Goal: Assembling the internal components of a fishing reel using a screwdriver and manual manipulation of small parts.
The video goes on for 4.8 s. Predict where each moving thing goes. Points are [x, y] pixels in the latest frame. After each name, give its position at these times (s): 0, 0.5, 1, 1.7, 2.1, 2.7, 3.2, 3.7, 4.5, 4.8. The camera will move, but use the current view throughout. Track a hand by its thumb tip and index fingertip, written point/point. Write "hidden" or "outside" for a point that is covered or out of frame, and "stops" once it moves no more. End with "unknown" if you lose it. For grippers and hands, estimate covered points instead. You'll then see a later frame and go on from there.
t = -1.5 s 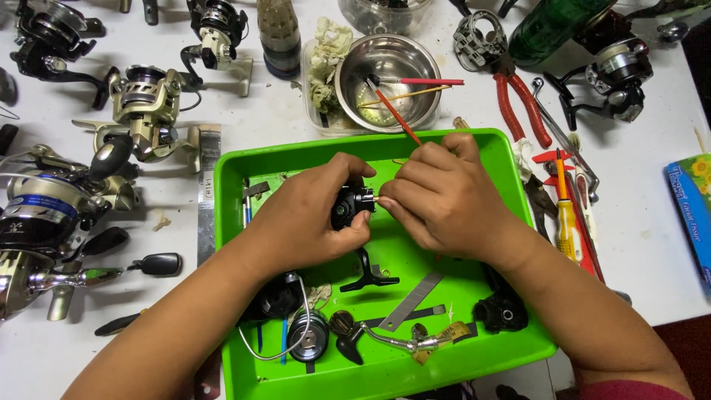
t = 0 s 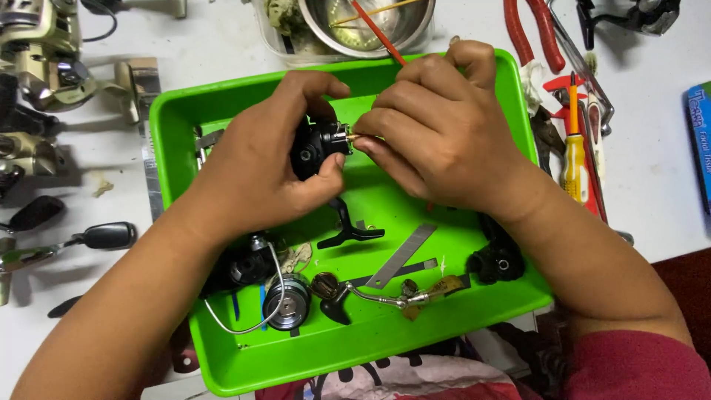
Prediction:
black fishing reel body: [319, 148] [280, 97] [380, 64] [565, 112] [538, 88] [476, 96] [471, 84] [484, 78] [483, 81] [490, 79]
silver crank handle with black knob: [370, 298] [370, 298] [370, 298] [414, 298] [423, 306] [377, 152] [378, 124] [379, 124] stops
left hand: [333, 164]/[339, 91] [305, 95]/[256, 2] [398, 60]/outside [415, 311]/[394, 310] [405, 320]/[407, 304] [385, 181]/[380, 150] [382, 138]/[358, 134] [390, 135]/[363, 134] [393, 134]/[366, 140] [398, 139]/[371, 134]
right hand: [353, 130]/[367, 127] [413, 87]/[435, 21] [586, 30]/[515, 50] outside/[705, 132] outside/[671, 102] [614, 29]/[569, 107] [658, 24]/[593, 119] [644, 66]/[575, 142] [638, 70]/[572, 147] [657, 84]/[574, 162]

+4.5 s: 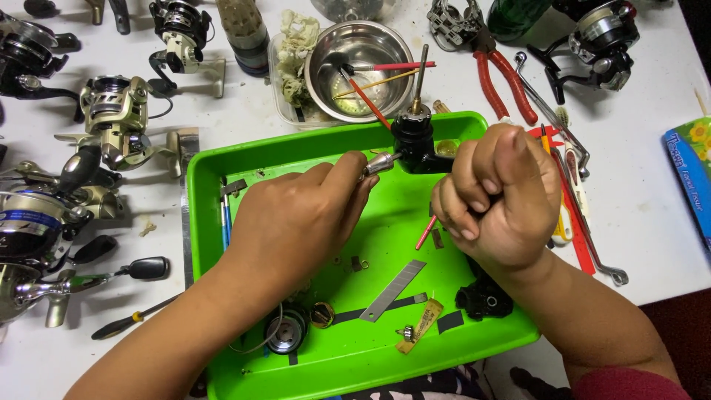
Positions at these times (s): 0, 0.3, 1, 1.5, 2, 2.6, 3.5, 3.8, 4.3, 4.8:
black fishing reel body: [416, 143] [419, 142] [439, 129] [411, 149] [453, 122] [475, 126] [452, 145] [452, 159] [457, 140] [456, 144]
silver crank handle with black knob: [362, 172] [359, 171] [375, 173] [354, 178] [387, 172] [403, 176] [395, 195] [374, 169] [398, 189] [385, 175]
left hand: [368, 181]/[346, 186] [371, 185]/[351, 181] [385, 215]/[369, 143] [321, 194]/[331, 172] [360, 245]/[361, 237] [360, 257]/[361, 238] [373, 263]/[365, 259] [323, 132]/[308, 147] [374, 253]/[370, 240] [339, 195]/[360, 181]
right hand: [510, 135]/[491, 188] [522, 144]/[493, 199] [535, 165]/[492, 213] [489, 192]/[466, 236] [556, 151]/[511, 203] [614, 150]/[549, 204] [566, 156]/[521, 211] [570, 193]/[526, 245] [569, 151]/[524, 206] [556, 143]/[524, 199]

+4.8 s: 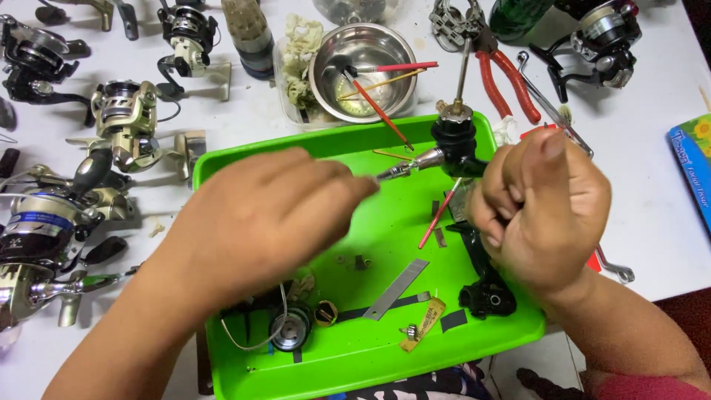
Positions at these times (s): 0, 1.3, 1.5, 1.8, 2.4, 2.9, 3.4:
black fishing reel body: [455, 142] [456, 134] [450, 138] [452, 145] [513, 150] [532, 152] [516, 151]
silver crank handle with black knob: [387, 174] [397, 321] [396, 331] [403, 328] [402, 321] stops
left hand: [342, 194]/[361, 180] [387, 341]/[385, 335] [373, 373]/[377, 362] [376, 373]/[384, 351] [399, 279]/[386, 284] [374, 277]/[393, 265] [361, 256]/[361, 262]
right hand: [554, 139]/[524, 195] [577, 136]/[543, 193] [555, 149]/[533, 202] [553, 167]/[528, 216] [616, 198]/[576, 242] [629, 199]/[591, 247] [614, 189]/[578, 233]

